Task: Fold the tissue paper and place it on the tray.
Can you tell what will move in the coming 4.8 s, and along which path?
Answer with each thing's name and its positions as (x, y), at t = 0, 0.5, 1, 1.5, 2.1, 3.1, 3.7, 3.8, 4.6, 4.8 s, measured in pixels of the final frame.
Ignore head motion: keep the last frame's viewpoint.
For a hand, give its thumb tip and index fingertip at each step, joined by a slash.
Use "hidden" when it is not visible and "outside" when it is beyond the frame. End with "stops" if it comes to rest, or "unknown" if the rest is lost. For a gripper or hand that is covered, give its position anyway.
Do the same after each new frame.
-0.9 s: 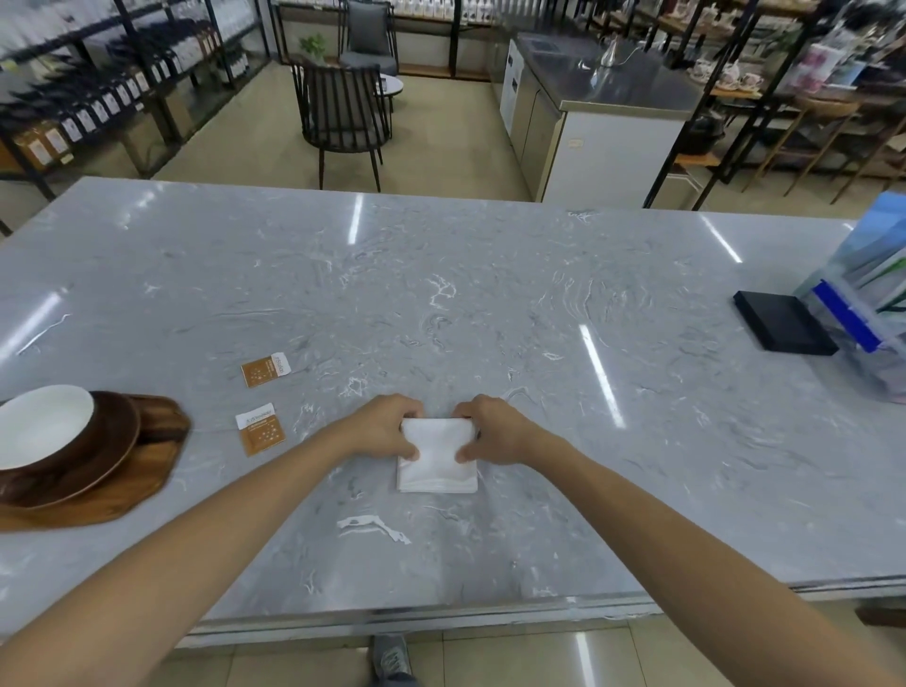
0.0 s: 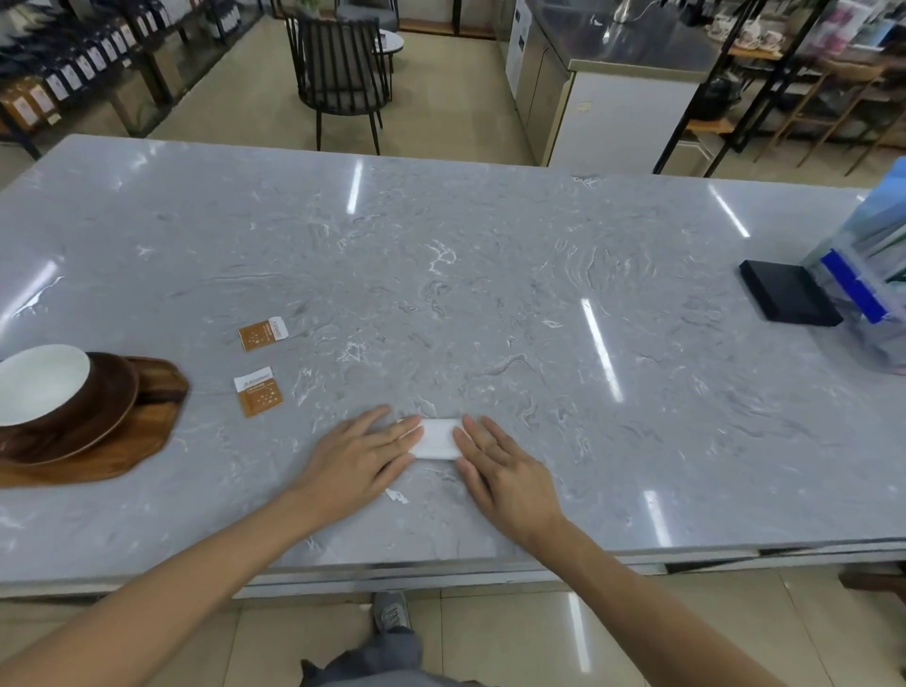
white folded tissue paper: (437, 439) (442, 455) (456, 457) (345, 556) outside outside outside outside outside outside
left hand: (408, 458)/(416, 434) (433, 462)/(462, 461) (468, 462)/(476, 419) (335, 508)/(342, 504) outside outside outside outside outside/(16, 376) outside/(17, 371)
right hand: (463, 460)/(460, 433) (471, 461)/(476, 445) (468, 476)/(478, 452) (378, 554)/(364, 529) (45, 624)/(65, 607) outside outside outside outside outside

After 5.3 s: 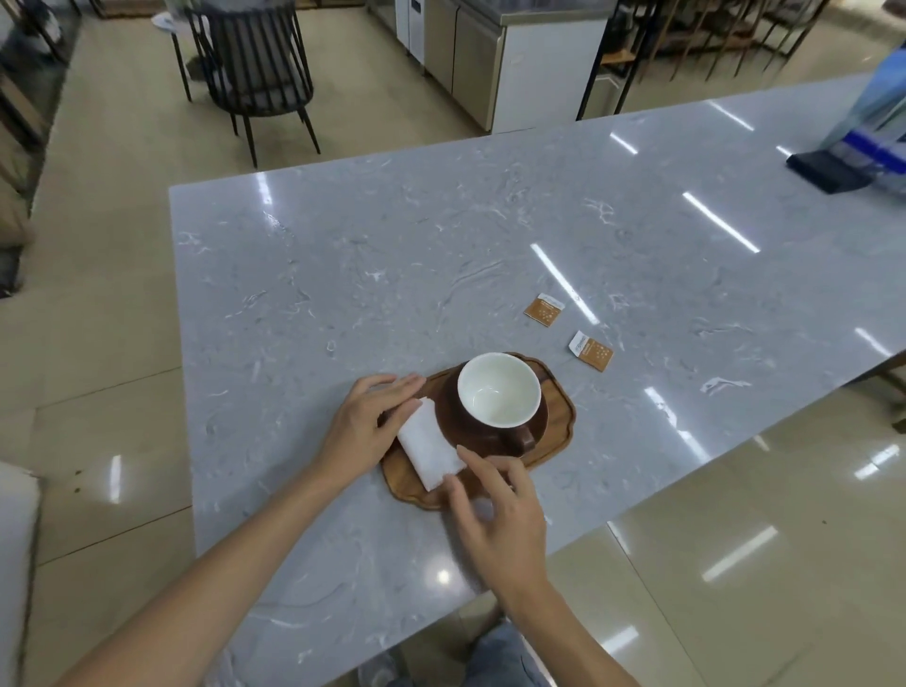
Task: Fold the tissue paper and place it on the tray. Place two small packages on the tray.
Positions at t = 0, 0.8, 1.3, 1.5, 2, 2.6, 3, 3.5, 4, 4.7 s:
orange and white sugar packet: (590, 351) (590, 349) (586, 334) (587, 307) (544, 294) (527, 290) (541, 297) (572, 312) (593, 345) (560, 394)
orange and white sugar packet: (545, 309) (545, 309) (545, 309) (545, 309) (545, 309) (541, 313) (560, 309) (617, 298) (613, 338) (572, 387)
left hand: (412, 407)/(419, 379) (546, 309)/(544, 302) (583, 311)/(573, 303) (594, 300)/(590, 291) (556, 290)/(550, 280) (539, 287)/(528, 276) (554, 294)/(547, 281) (585, 304)/(575, 292) (615, 344)/(599, 327) (576, 415)/(566, 394)
right hand: (452, 480)/(460, 450) (593, 343)/(593, 333) (594, 318)/(590, 322) (604, 291)/(596, 291) (588, 276)/(579, 286) (542, 321)/(549, 303) (566, 315)/(549, 296) (615, 309)/(606, 272) (618, 340)/(605, 311) (572, 386)/(562, 368)

